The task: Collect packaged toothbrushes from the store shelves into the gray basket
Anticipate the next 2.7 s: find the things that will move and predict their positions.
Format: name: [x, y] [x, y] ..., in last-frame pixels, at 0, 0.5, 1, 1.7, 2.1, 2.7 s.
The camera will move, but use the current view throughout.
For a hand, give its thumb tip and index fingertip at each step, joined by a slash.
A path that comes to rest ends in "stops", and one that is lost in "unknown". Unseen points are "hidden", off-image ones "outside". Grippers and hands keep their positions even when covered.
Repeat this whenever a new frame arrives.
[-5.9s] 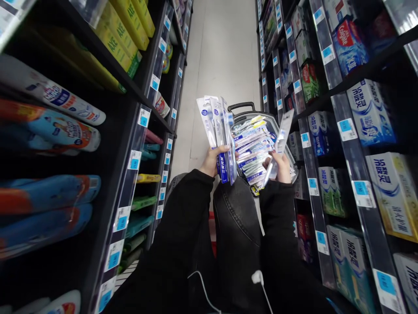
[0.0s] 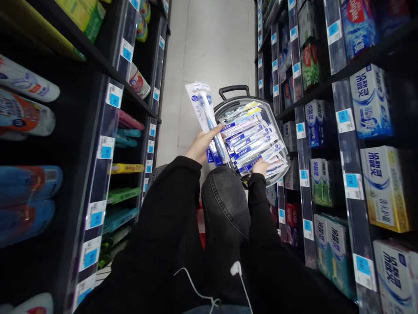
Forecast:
bunch of blue-and-white toothbrush packs: [208, 124] [215, 126] [216, 127] [218, 132] [240, 130] [241, 129]
left hand: [221, 125]/[225, 129] [229, 127]/[231, 134] [225, 125]/[222, 131] [221, 132]/[224, 128] [240, 138]/[242, 141] [230, 135]/[234, 140]
right hand: [261, 155]/[260, 159] [251, 151]/[249, 155] unknown

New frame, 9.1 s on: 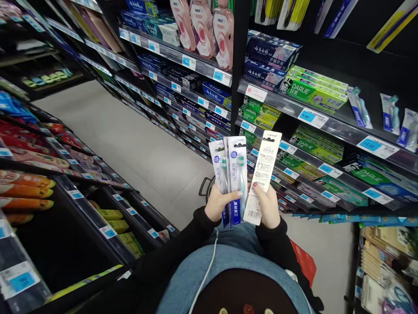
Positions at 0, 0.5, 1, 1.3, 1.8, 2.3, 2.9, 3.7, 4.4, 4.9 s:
bunch of green-bristled toothbrush packs: [235, 179] [242, 180] [244, 178] [237, 178] [228, 178] [232, 186] [238, 169] [215, 190] [186, 203] [190, 221]
left hand: [245, 193]/[243, 177] [246, 186]/[242, 175] [244, 187]/[243, 174] [236, 180]/[241, 171] [236, 182]/[242, 172] [238, 192]/[246, 185] [236, 183]/[236, 178] [219, 191]/[219, 187] [198, 201]/[195, 204] [199, 217]/[199, 221]
right hand: [252, 182]/[249, 177] [244, 185]/[247, 173] [243, 187]/[247, 175] [255, 185]/[254, 178] [273, 183]/[261, 170] [268, 187]/[257, 179] [237, 191]/[248, 177] [219, 199]/[225, 188] [230, 195]/[233, 193] [227, 198]/[232, 197]

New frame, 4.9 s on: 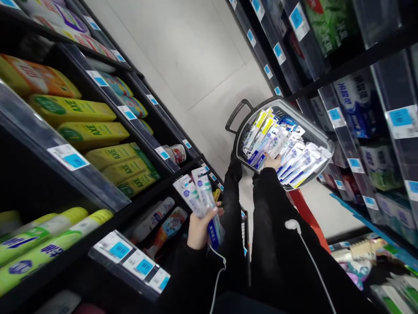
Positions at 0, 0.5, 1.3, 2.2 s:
bunch of green-bristled toothbrush packs: [201, 201] [257, 138] [262, 136] [259, 138]
left hand: [219, 205]/[217, 200] [258, 145]/[254, 141] [256, 141]/[251, 134] [242, 134]/[242, 135]
right hand: [265, 153]/[273, 153] [280, 158]/[283, 157] [270, 155]/[282, 154] [262, 170]/[262, 167]

